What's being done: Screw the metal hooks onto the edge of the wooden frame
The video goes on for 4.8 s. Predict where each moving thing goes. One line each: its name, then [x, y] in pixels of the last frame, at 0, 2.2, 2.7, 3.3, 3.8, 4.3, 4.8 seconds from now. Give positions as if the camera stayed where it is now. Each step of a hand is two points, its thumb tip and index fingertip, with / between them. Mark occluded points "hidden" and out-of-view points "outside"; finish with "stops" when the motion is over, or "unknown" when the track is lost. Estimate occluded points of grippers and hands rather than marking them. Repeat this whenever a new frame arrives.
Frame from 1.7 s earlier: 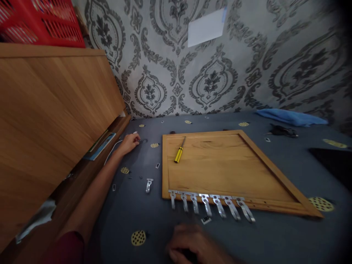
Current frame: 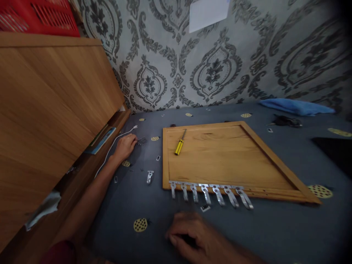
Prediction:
silver metal hook: [150, 177] [149, 176] [156, 187] [145, 209] [170, 214] [194, 213] [209, 211]

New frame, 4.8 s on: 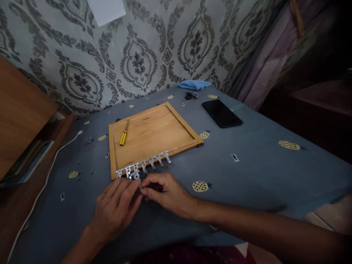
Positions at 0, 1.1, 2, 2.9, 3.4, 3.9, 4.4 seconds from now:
silver metal hook: [137, 178] [168, 154] [176, 153] stops
left hand: [138, 188]/[140, 181] [165, 166]/[165, 143] [176, 162]/[174, 140] [175, 162]/[174, 142] [175, 163]/[173, 140] [176, 163]/[173, 141] [175, 163]/[172, 145]
right hand: [141, 191]/[143, 196] [170, 162]/[171, 168] [179, 157]/[181, 166] [187, 157]/[176, 153] stops

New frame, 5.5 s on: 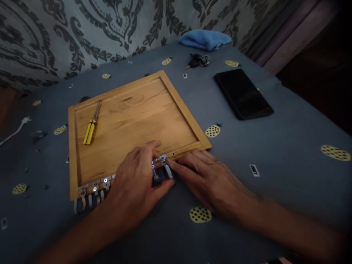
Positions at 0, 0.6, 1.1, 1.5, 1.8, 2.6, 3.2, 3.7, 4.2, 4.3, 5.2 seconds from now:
left hand: [165, 177]/[161, 145] [162, 177]/[160, 147] [161, 177]/[159, 148] [162, 178]/[160, 148] [163, 179]/[161, 147] [163, 176]/[158, 147] [162, 177]/[158, 150] [162, 177]/[159, 149] [162, 177]/[159, 151] [163, 177]/[159, 152] [162, 176]/[159, 155]

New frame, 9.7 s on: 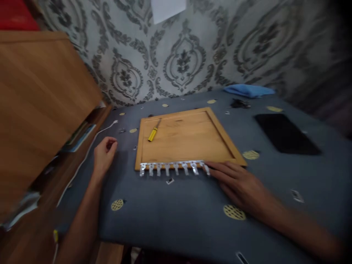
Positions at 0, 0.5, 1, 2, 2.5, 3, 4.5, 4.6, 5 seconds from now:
silver metal hook: [205, 168] [205, 168] [206, 169] [206, 169] [207, 167] [205, 168] [121, 147] [125, 148] [125, 149]
silver metal hook: [122, 131] [122, 131] [122, 131] [122, 131] [122, 131] [122, 131] [122, 131] [122, 133] [130, 132]
left hand: [120, 139]/[118, 138] [198, 177]/[202, 154] [195, 179]/[200, 155] [204, 177]/[205, 150] [205, 178]/[207, 151] [206, 178]/[204, 151] [122, 132]/[122, 129] [122, 131]/[122, 128] [129, 130]/[132, 129]
right hand: [221, 177]/[206, 173] [220, 178]/[204, 172] [219, 178]/[205, 172] [220, 177]/[205, 174] [224, 176]/[207, 167] [222, 177]/[204, 168] [119, 149]/[121, 149] [120, 151]/[121, 145] [137, 136]/[136, 131]

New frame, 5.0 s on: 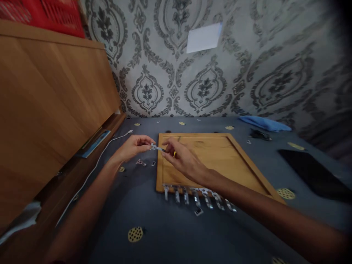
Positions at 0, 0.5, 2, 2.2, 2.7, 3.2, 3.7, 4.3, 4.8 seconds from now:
silver metal hook: [156, 147] [235, 179] [251, 203] [250, 203] [248, 202] stops
left hand: [153, 145]/[154, 144] [206, 176]/[208, 170] [239, 213]/[243, 184] [240, 215]/[242, 184] [241, 218]/[244, 184] [239, 216]/[244, 184] [239, 216]/[241, 186] [238, 217]/[240, 178] [239, 215]/[240, 182]
right hand: [163, 153]/[160, 148] [242, 192]/[237, 199] [251, 206]/[252, 226] [262, 209]/[247, 204] [260, 217]/[241, 204] [261, 218]/[243, 204] [265, 219]/[244, 207] stops

